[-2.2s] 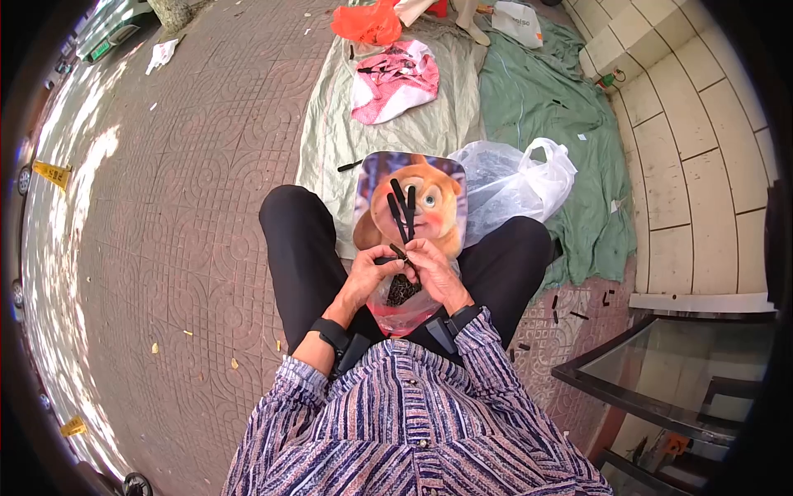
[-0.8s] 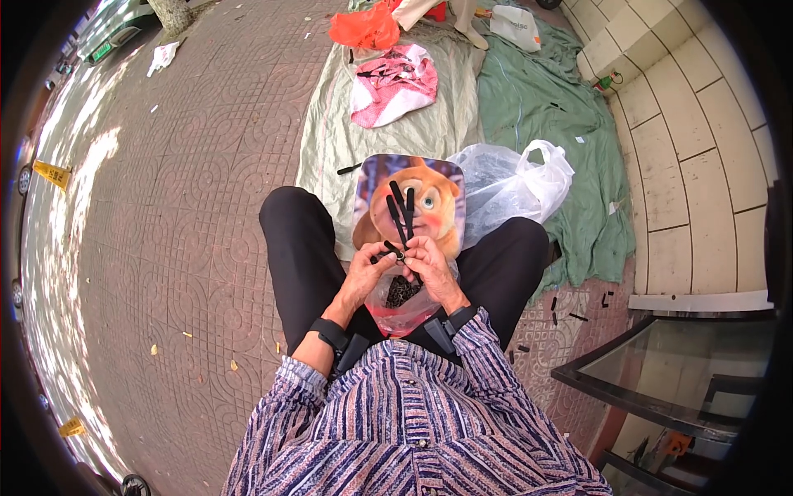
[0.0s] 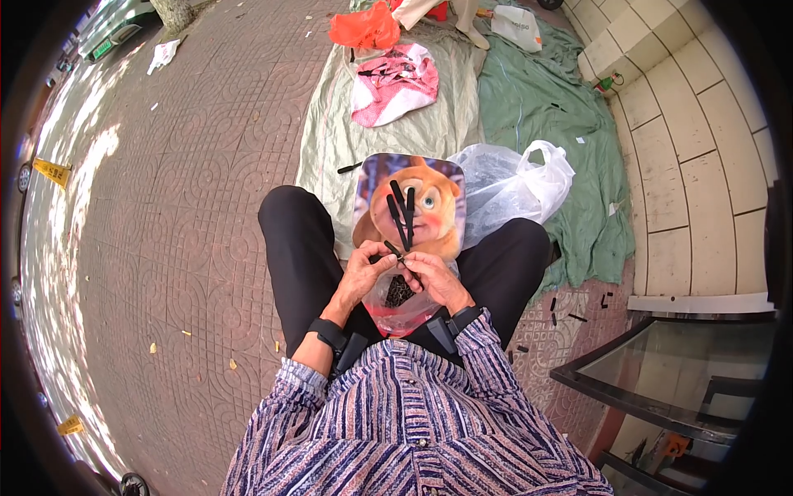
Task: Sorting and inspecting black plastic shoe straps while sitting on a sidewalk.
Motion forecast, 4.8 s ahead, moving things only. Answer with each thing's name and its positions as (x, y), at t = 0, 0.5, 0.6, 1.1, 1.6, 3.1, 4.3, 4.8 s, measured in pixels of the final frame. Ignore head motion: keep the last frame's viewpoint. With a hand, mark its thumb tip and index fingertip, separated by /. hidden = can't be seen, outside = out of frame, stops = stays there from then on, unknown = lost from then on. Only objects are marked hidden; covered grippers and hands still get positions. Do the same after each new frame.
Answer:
left hand: (395, 259)/(394, 257) (403, 269)/(405, 264) (404, 269)/(405, 265) (401, 265)/(393, 260) (400, 262)/(397, 258) (407, 244)/(410, 247) (409, 251)/(416, 244) (414, 255)/(418, 253)
right hand: (409, 261)/(404, 267) (414, 266)/(411, 271) (412, 267)/(408, 271) (396, 256)/(406, 245) (412, 250)/(425, 240) (410, 244)/(408, 231) (418, 251)/(413, 234) (422, 251)/(416, 235)

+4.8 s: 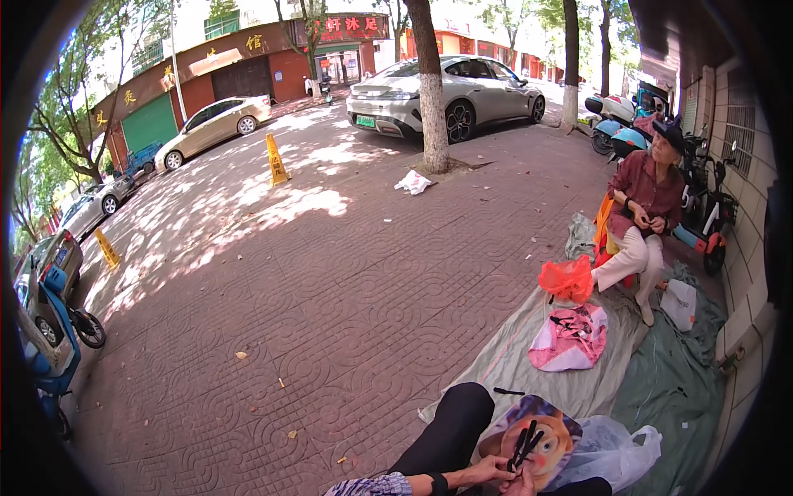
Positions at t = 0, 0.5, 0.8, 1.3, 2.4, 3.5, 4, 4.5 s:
right hand: (521, 474)/(524, 462) (521, 475)/(524, 464) (523, 478)/(525, 466) (519, 473)/(519, 462) (504, 457)/(503, 445) (519, 474)/(518, 463) stops

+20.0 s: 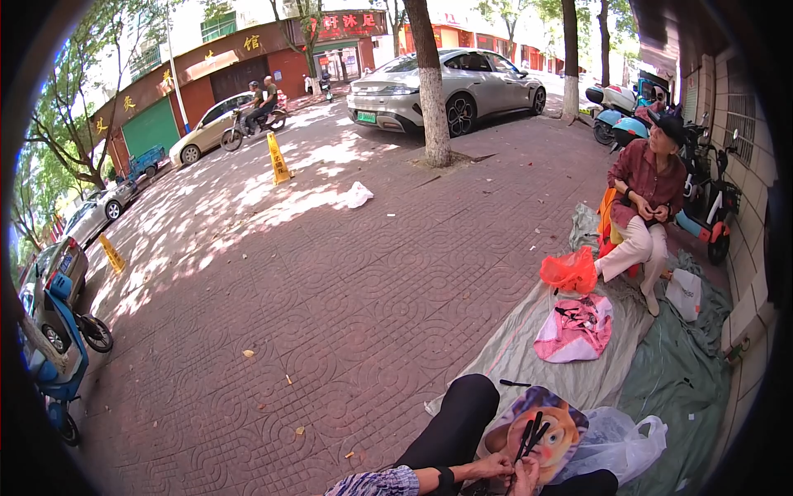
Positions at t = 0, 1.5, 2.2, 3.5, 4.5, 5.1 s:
left hand: (515, 469)/(506, 474) (515, 468)/(506, 474) (514, 469)/(506, 474) (516, 467)/(507, 473) (501, 471)/(501, 472) (497, 457)/(508, 453)

